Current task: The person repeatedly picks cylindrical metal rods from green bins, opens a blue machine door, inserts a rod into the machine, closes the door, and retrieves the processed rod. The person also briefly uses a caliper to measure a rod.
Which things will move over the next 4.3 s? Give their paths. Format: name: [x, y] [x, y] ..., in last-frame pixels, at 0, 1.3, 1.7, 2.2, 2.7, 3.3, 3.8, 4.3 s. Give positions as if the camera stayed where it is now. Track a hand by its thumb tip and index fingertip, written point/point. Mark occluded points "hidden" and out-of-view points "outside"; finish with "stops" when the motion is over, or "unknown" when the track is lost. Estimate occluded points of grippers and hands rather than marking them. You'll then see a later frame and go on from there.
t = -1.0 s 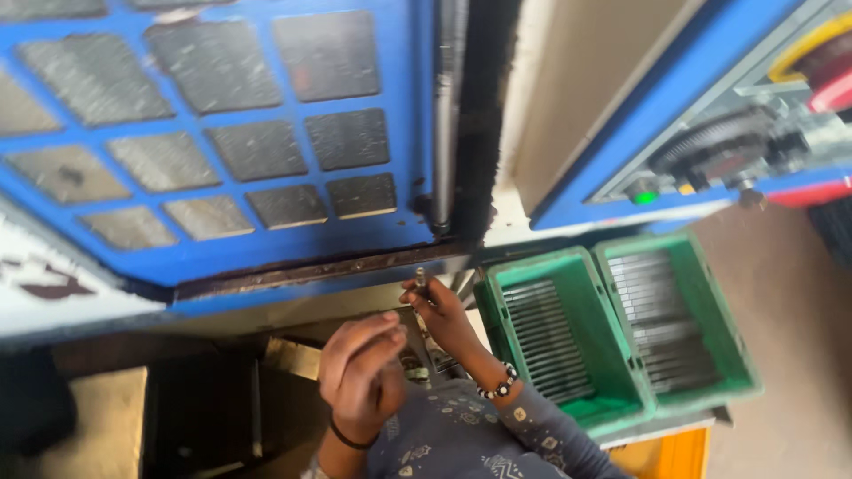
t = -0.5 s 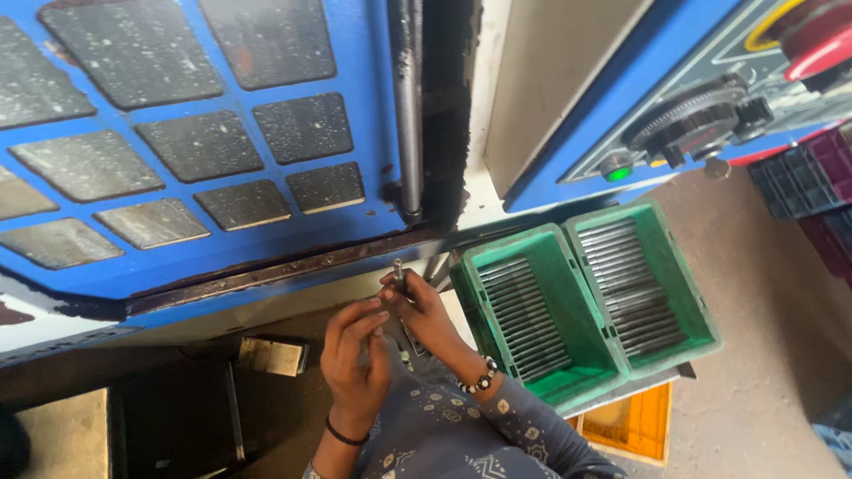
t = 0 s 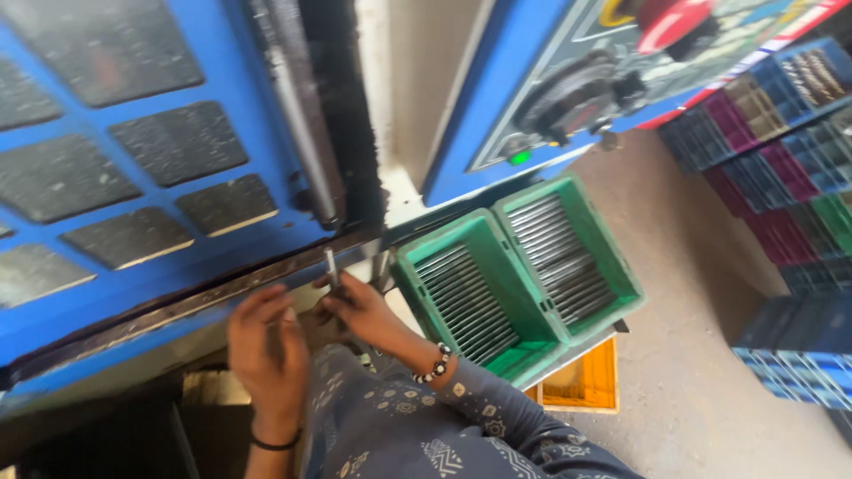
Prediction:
blue sliding machine door with windows: [64, 173] [86, 168] [77, 171] [106, 158] [71, 164] outside outside outside
cylindrical metal rod: [333, 274] [347, 331] [336, 346] [330, 348] [324, 350] [335, 353] [317, 361] [204, 281]
left hand: [288, 313]/[287, 300] [352, 177]/[319, 152] [349, 182]/[321, 165] [359, 178]/[332, 156] [333, 188]/[307, 166] [155, 236]/[144, 233] outside outside
right hand: [326, 301]/[317, 286] [339, 331]/[336, 328] [329, 347]/[322, 338] [337, 345]/[339, 358] [339, 349]/[336, 343] [337, 331]/[340, 336] [321, 310]/[314, 329] [169, 216]/[159, 228]

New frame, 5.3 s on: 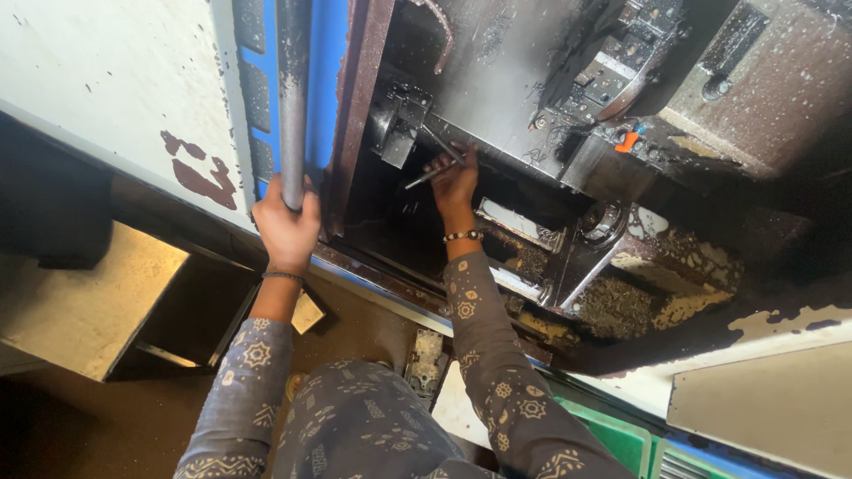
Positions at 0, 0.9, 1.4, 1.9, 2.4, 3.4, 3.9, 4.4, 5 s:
blue sliding machine door with windows: [280, 93] [285, 103] [286, 97] [290, 111] [287, 136] [483, 279] [483, 279] [483, 279] hidden
cylindrical metal rod: [429, 176] [413, 165] [419, 130] [422, 135] [429, 139] hidden hidden hidden hidden
cylindrical metal rod: [441, 142] [423, 129] [420, 189] [445, 211] [522, 335] outside [312, 467] [57, 378] outside
left hand: [309, 182]/[300, 186] [305, 185]/[297, 182] [301, 179]/[292, 186] [298, 193]/[291, 189] [286, 193]/[257, 173] [216, 421]/[213, 407] outside outside outside
right hand: [478, 147]/[454, 147] [437, 123]/[435, 136] [412, 156]/[445, 147] [429, 180]/[447, 152] [480, 292]/[471, 276] outside [419, 433]/[420, 426] [188, 344]/[186, 331] outside

